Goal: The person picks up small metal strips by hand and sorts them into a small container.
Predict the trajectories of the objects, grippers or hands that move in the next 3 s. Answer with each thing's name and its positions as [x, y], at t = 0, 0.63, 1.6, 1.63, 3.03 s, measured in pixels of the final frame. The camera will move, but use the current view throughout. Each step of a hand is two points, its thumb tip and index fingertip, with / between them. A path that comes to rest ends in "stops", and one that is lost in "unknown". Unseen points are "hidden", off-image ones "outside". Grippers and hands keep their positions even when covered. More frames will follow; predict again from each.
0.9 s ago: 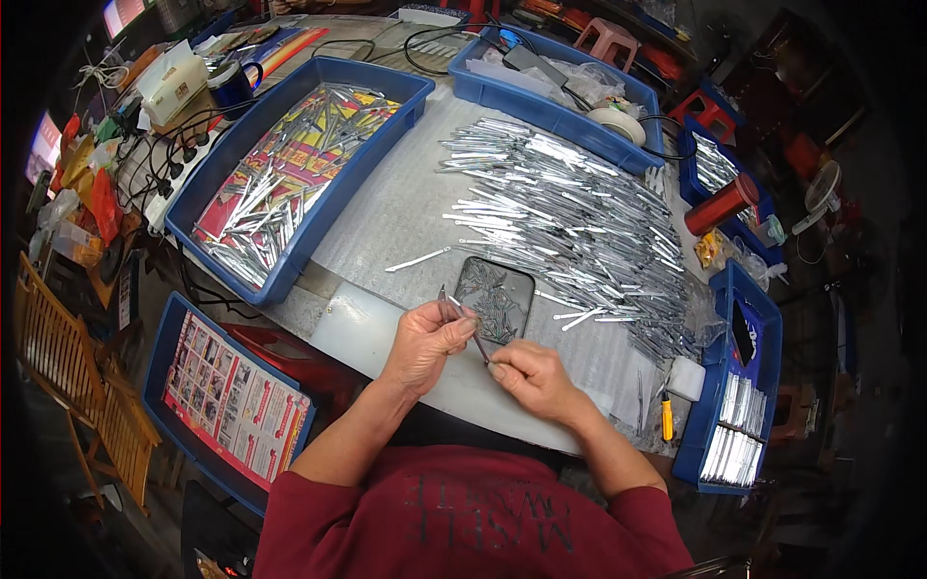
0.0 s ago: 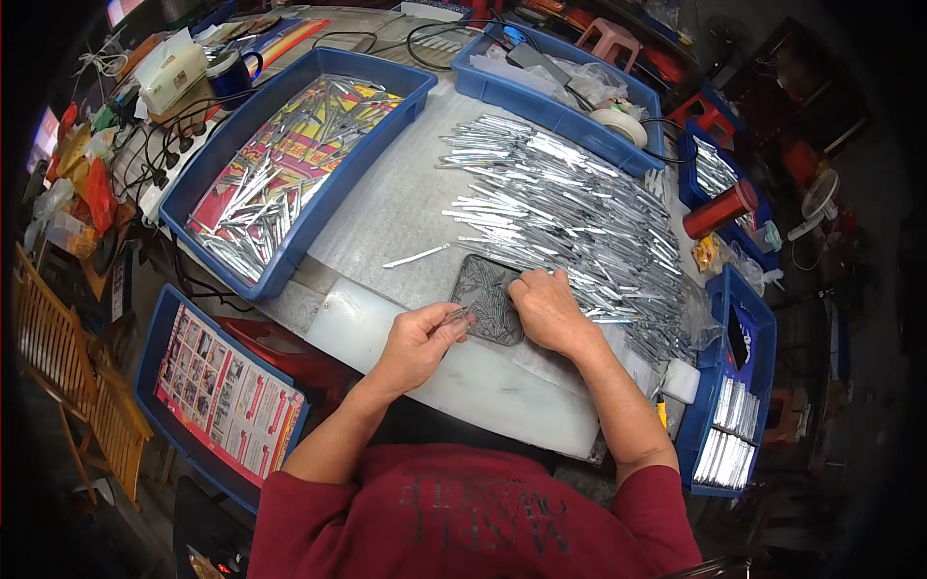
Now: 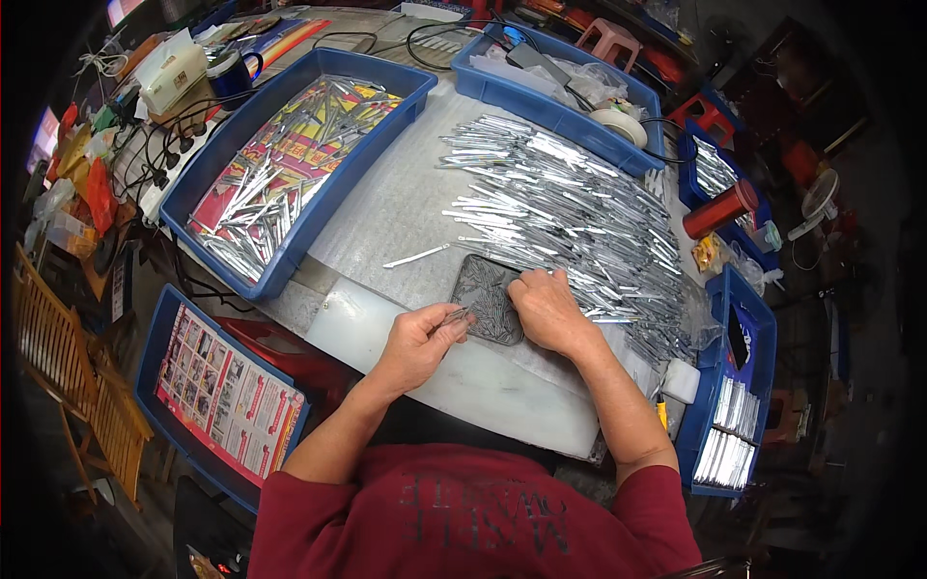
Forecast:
thin silver metal strip: [458, 316] [464, 303] [489, 307] [489, 307] [456, 268]
left hand: [464, 323]/[471, 314] [470, 312]/[477, 311] [487, 313]/[491, 311] [487, 313]/[491, 312] [452, 281]/[451, 272]
right hand: [527, 300]/[521, 298] [527, 279]/[524, 269] [511, 288]/[511, 290] [511, 289]/[510, 291] [525, 279]/[518, 281]

